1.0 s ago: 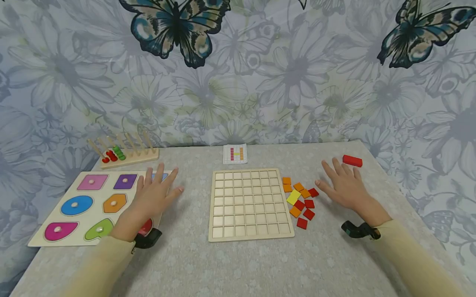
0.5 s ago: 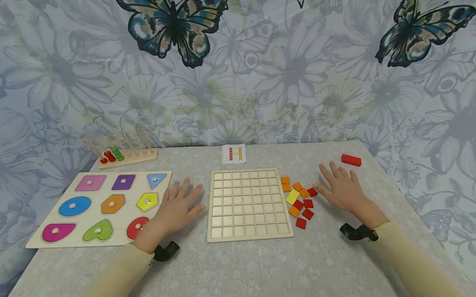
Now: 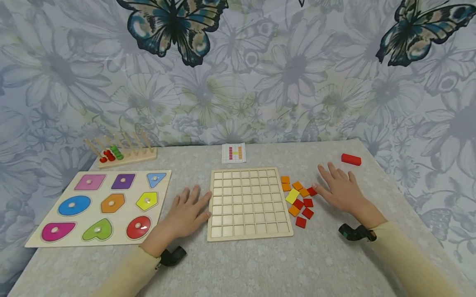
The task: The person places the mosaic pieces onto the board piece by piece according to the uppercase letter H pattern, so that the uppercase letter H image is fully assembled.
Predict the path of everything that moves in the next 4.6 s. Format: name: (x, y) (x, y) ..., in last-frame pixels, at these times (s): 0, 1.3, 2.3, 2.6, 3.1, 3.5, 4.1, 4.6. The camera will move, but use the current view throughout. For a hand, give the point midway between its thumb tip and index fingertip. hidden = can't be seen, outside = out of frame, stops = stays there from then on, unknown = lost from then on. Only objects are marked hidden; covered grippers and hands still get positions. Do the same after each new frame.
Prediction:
red square mosaic tile: (312, 191) (312, 191) (312, 189) (312, 189) (313, 188) (313, 188) (313, 187) (310, 181)
right hand: (309, 177) (306, 186) (306, 190) (306, 190) (306, 189) (307, 189) (306, 189) (304, 182)

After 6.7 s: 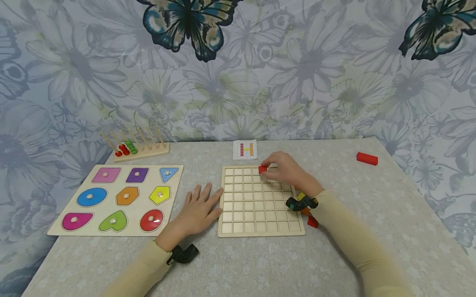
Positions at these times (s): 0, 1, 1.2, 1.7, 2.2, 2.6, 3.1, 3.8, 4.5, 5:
red square mosaic tile: (263, 169) (252, 175) (251, 175) (249, 177) stops
right hand: (256, 170) (244, 177) (243, 178) (241, 178) (240, 180) (240, 179) (241, 178) (243, 177) (285, 184) (311, 198)

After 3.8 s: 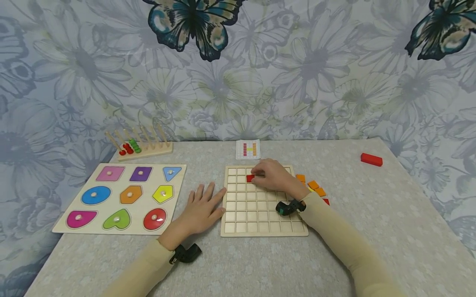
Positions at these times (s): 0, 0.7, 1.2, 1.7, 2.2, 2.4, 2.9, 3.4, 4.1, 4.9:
red square mosaic tile: (326, 201) (326, 201) (326, 201) (323, 202) (323, 201) (324, 202) (324, 200) (313, 184) (272, 175) (255, 178)
right hand: (246, 176) (289, 184) (315, 199) (319, 202) (318, 203) (319, 202) (318, 201) (307, 186) (266, 176) (249, 179)

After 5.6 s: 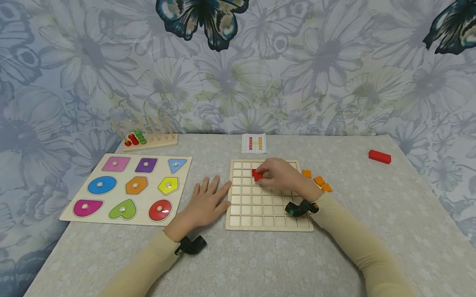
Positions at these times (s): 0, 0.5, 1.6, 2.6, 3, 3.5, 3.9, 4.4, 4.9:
right hand: (250, 179) (250, 180) (249, 182) (250, 182) (273, 178) (313, 198) (314, 199) stops

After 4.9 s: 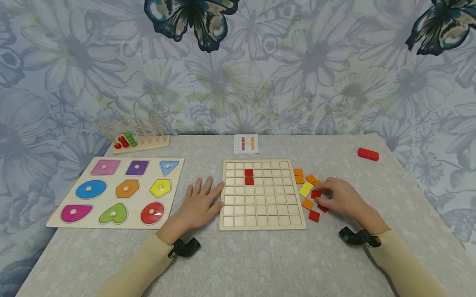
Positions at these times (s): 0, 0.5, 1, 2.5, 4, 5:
red square mosaic tile: (316, 194) (316, 194) (316, 195) (266, 180) (254, 183) (252, 188)
right hand: (309, 196) (310, 196) (310, 196) (260, 182) (247, 185) (244, 189)

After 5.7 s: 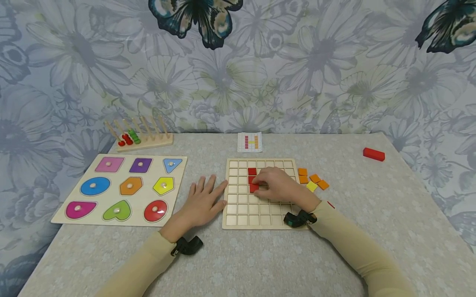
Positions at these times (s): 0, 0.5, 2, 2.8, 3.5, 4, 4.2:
right hand: (247, 189) (247, 189) (248, 189) (279, 180) (316, 198) (323, 209) (324, 208)

